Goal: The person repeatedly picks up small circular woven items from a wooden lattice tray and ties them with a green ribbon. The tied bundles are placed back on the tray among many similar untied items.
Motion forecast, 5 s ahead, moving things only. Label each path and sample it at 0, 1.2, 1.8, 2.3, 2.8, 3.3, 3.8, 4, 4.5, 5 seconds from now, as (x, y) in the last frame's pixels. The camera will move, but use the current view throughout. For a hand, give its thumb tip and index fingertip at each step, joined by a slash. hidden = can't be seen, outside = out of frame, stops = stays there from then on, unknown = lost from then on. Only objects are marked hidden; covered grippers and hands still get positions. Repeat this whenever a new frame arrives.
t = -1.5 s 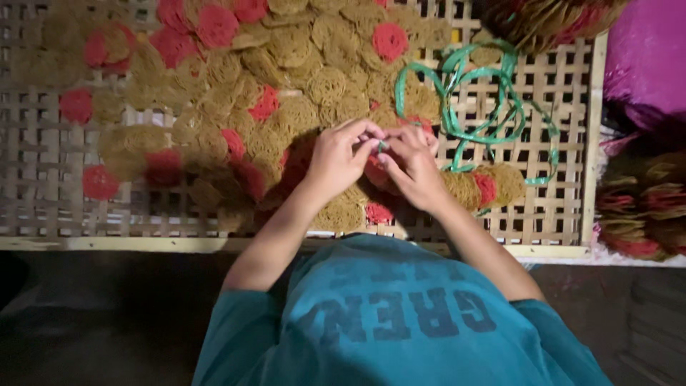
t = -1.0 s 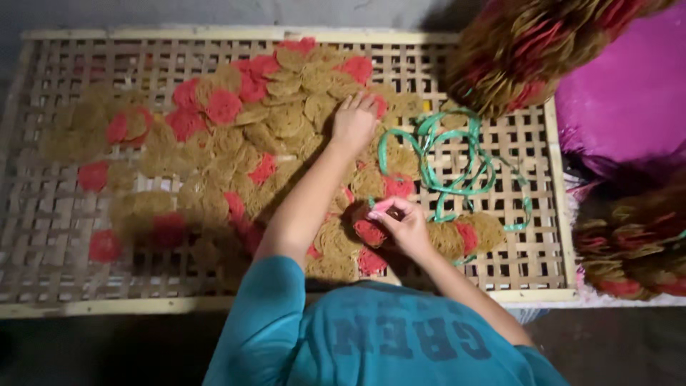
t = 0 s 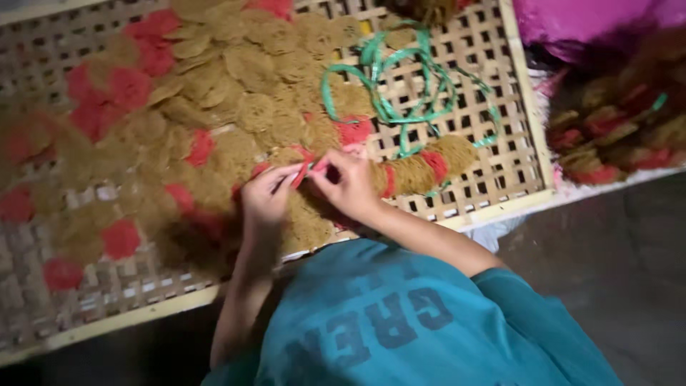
stack of woven discs strung on green ribbon: (394, 177) (376, 175) (375, 176) (364, 170) (374, 174) (384, 175) (385, 174) (387, 176) (379, 174) (381, 175)
tan woven disc: hidden hidden hidden hidden hidden hidden hidden (211, 174) (282, 168) (277, 168)
left hand: (292, 173)/(301, 163) (289, 183)/(302, 177) (285, 181)/(300, 176) (284, 180)/(298, 172) (305, 187)/(305, 185) (307, 185)/(282, 157) (230, 182)/(200, 160) (205, 176)/(198, 157) (279, 167)/(279, 145) (270, 186)/(256, 160)
right hand: (310, 172)/(318, 169) (451, 161)/(434, 143) (414, 193)/(389, 175) (372, 183)/(342, 167) (298, 185)/(299, 179) (310, 163)/(310, 159) (315, 138)/(314, 139) (313, 149)/(313, 151) (294, 169)/(296, 164) (291, 180)/(293, 174)

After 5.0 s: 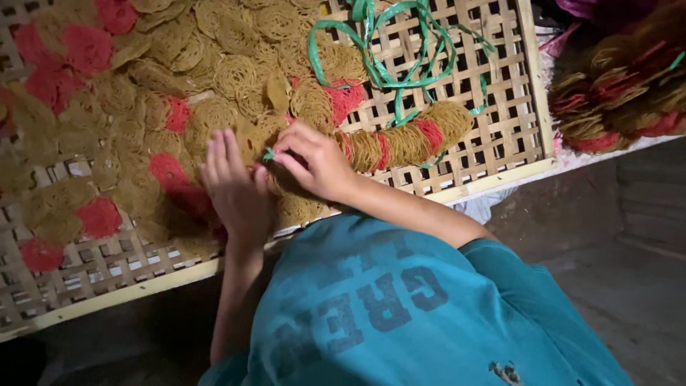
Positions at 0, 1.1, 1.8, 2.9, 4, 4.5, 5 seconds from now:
stack of woven discs strung on green ribbon: (377, 149) (369, 148) (376, 146) (379, 149) (393, 139) (384, 145) (384, 144)
tan woven disc: hidden hidden hidden (275, 119) (319, 135) hidden hidden
tan woven disc: hidden hidden hidden hidden (272, 116) (276, 118) (287, 126)
left hand: (254, 165)/(235, 136) (263, 163)/(269, 163) (291, 166)/(286, 162) (272, 136)/(272, 129) (274, 138)/(277, 110) (264, 125)/(259, 115) (281, 139)/(278, 121)
right hand: (277, 158)/(279, 151) (404, 177)/(379, 160) (301, 169)/(295, 162) (290, 140)/(293, 136) (329, 116)/(325, 115) (300, 132)/(302, 129) (300, 133)/(305, 131)

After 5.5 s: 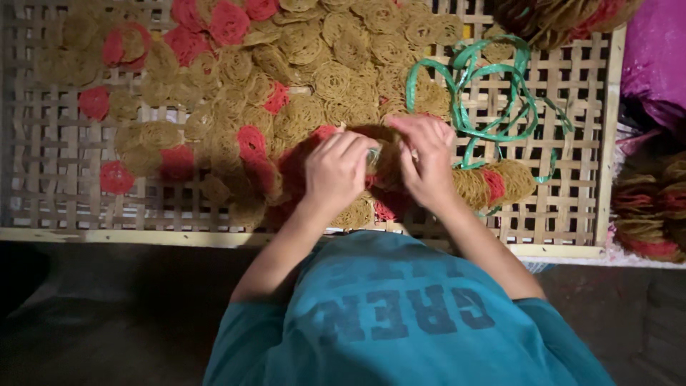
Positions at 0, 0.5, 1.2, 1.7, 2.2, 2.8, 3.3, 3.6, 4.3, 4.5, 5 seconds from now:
stack of woven discs strung on green ribbon: (457, 186) (455, 186) (460, 188) (450, 186) (449, 191) (448, 193) (443, 187) (446, 186) (448, 186) (452, 186) (437, 180)
tan woven disc: (388, 155) (381, 172) (382, 164) hidden hidden hidden hidden hidden hidden hidden hidden
tan woven disc: hidden hidden (344, 76) (366, 127) (376, 153) (376, 171) (366, 172) hidden hidden hidden hidden
tan woven disc: hidden hidden hidden hidden hidden (250, 118) (335, 130) (349, 137) (359, 146) (368, 157) hidden
left hand: (364, 148)/(372, 143) (330, 103)/(324, 71) (340, 83)/(337, 67) (358, 135)/(352, 120) (368, 146)/(373, 139) (279, 125)/(265, 102) (318, 121)/(324, 113) (333, 132)/(339, 122) (350, 149)/(357, 131) (353, 149)/(357, 141) (352, 159)/(342, 131)
right hand: (397, 143)/(391, 122) (393, 149)/(387, 153) (392, 141)/(389, 139) (376, 139)/(380, 140) (380, 149)/(387, 147) (385, 156)/(378, 155) (369, 150)/(370, 147) (366, 146)/(368, 147) (366, 146)/(372, 141) (377, 152)/(367, 133) (356, 145)/(358, 143)

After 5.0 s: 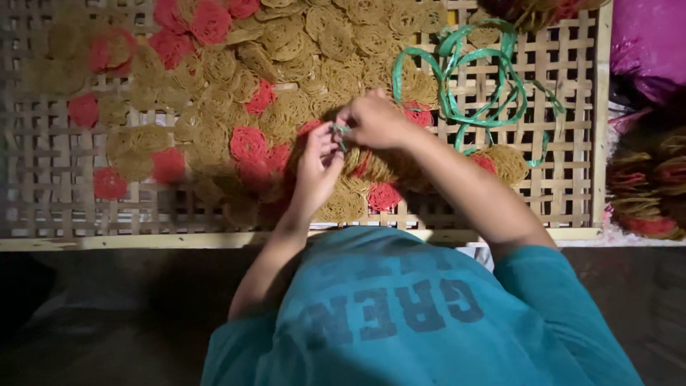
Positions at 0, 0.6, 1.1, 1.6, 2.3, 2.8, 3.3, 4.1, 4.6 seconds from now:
stack of woven discs strung on green ribbon: (429, 166) (414, 170) (440, 174) (439, 173) (435, 173) (437, 176) (436, 174) stops
tan woven disc: hidden hidden (268, 122) (324, 118) (348, 135) (338, 135) (341, 131) (352, 143) (357, 156)
left hand: (342, 150)/(330, 123) (332, 154)/(326, 135) (291, 143)/(282, 117) (309, 123)/(307, 119) (336, 150)/(342, 137) (318, 136)/(326, 127) (327, 144)/(331, 132) (338, 153)/(343, 140) (349, 155)/(346, 151)
right hand: (345, 136)/(347, 134) (327, 131)/(325, 129) (377, 140)/(368, 144) (357, 140)/(358, 139) (355, 138)/(359, 131) (360, 134)/(364, 126) (353, 136)/(356, 133) (357, 143)/(359, 128) (367, 157)/(369, 149)

